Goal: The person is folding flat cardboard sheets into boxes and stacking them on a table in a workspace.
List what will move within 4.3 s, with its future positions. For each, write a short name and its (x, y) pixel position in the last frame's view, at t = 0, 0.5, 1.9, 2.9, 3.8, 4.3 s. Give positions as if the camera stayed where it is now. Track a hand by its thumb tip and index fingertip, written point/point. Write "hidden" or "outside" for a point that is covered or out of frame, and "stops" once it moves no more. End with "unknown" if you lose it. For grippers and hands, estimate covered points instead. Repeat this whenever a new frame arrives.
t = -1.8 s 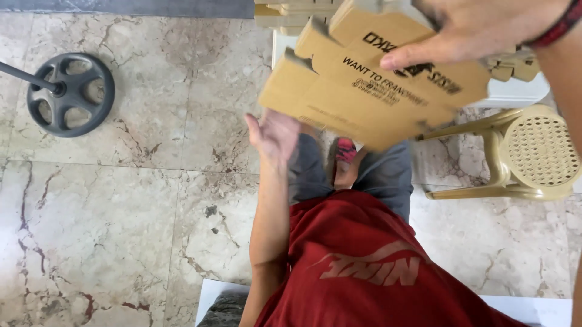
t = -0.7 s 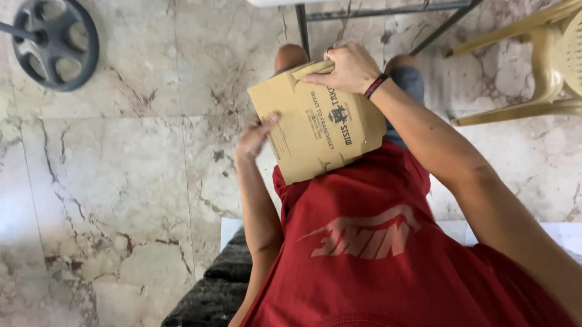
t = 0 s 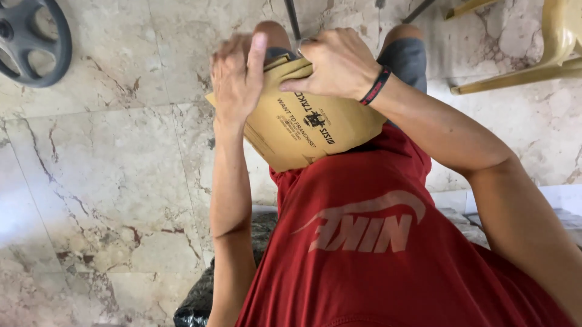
stack of flat printed cardboard box blanks: (305, 114) (314, 118) (318, 120) (318, 123) (316, 118) (317, 117)
left hand: (259, 40)/(271, 58) (246, 57)/(239, 92) (239, 80)/(245, 112) (241, 83)/(248, 115) (241, 82)/(247, 112) (241, 81)/(243, 113)
right hand: (280, 92)/(305, 67) (366, 81)/(341, 75) (355, 104)/(354, 95) (359, 134)/(342, 110) (355, 135)/(334, 110) (348, 114)/(330, 86)

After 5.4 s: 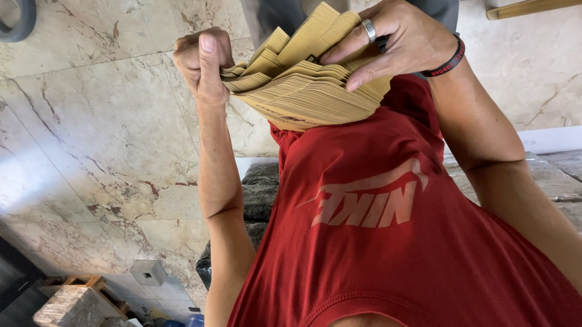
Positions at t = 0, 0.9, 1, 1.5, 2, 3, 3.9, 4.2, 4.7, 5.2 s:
stack of flat printed cardboard box blanks: (307, 77) (299, 62) (301, 63) (303, 69) (303, 70) (300, 72) (302, 72) (295, 74) (289, 66) (280, 65)
left hand: (208, 39)/(219, 76) (203, 18)/(218, 64) (203, 20)/(219, 66) (205, 42)/(216, 77) (207, 46)/(219, 79) (209, 42)/(217, 77) (210, 40)/(217, 76) (207, 38)/(212, 74) (206, 28)/(214, 67) (199, 32)/(211, 69)
right hand: (349, 91)/(326, 58) (338, 92)/(313, 30) (336, 91)/(313, 32) (343, 95)/(316, 46) (345, 94)/(318, 48) (336, 44)/(316, 51) (340, 93)/(320, 49) (332, 52)/(312, 44) (325, 96)/(304, 39) (323, 84)/(301, 37)

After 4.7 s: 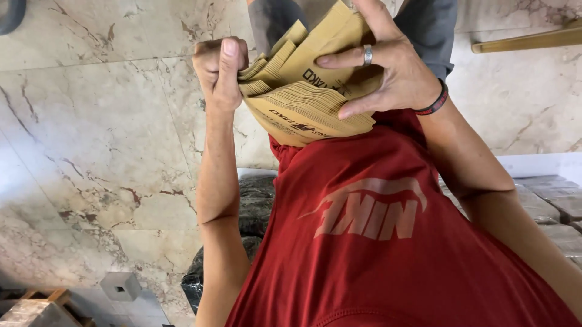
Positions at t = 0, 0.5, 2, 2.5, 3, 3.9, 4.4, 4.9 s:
right hand: (340, 117)/(324, 62) (338, 106)/(320, 60) (337, 116)/(320, 72) (335, 111)/(320, 72) (335, 68)/(313, 74) (322, 100)/(317, 73) (322, 127)/(309, 76) (324, 114)/(314, 74)

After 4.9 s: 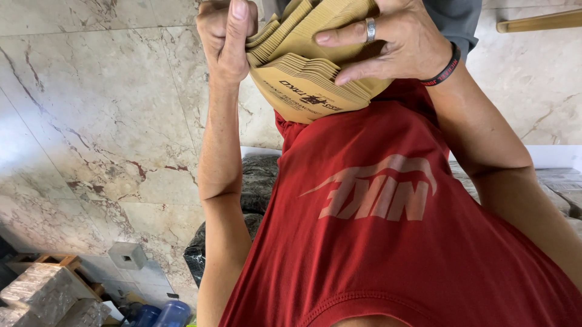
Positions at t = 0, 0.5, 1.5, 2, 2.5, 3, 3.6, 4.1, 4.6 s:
stack of flat printed cardboard box blanks: (314, 62) (311, 64) (306, 49) (295, 75) (319, 49) (327, 62) (360, 57) hidden hidden
left hand: (239, 3)/(237, 47) (238, 2)/(238, 47) outside/(232, 30) outside (297, 6)/outside (316, 25)/outside (339, 74)/(326, 28) unknown
right hand: (333, 83)/(325, 35) (334, 59)/(313, 49) (326, 59)/(336, 3) (331, 70)/(339, 68) outside outside (341, 44)/(354, 7) unknown

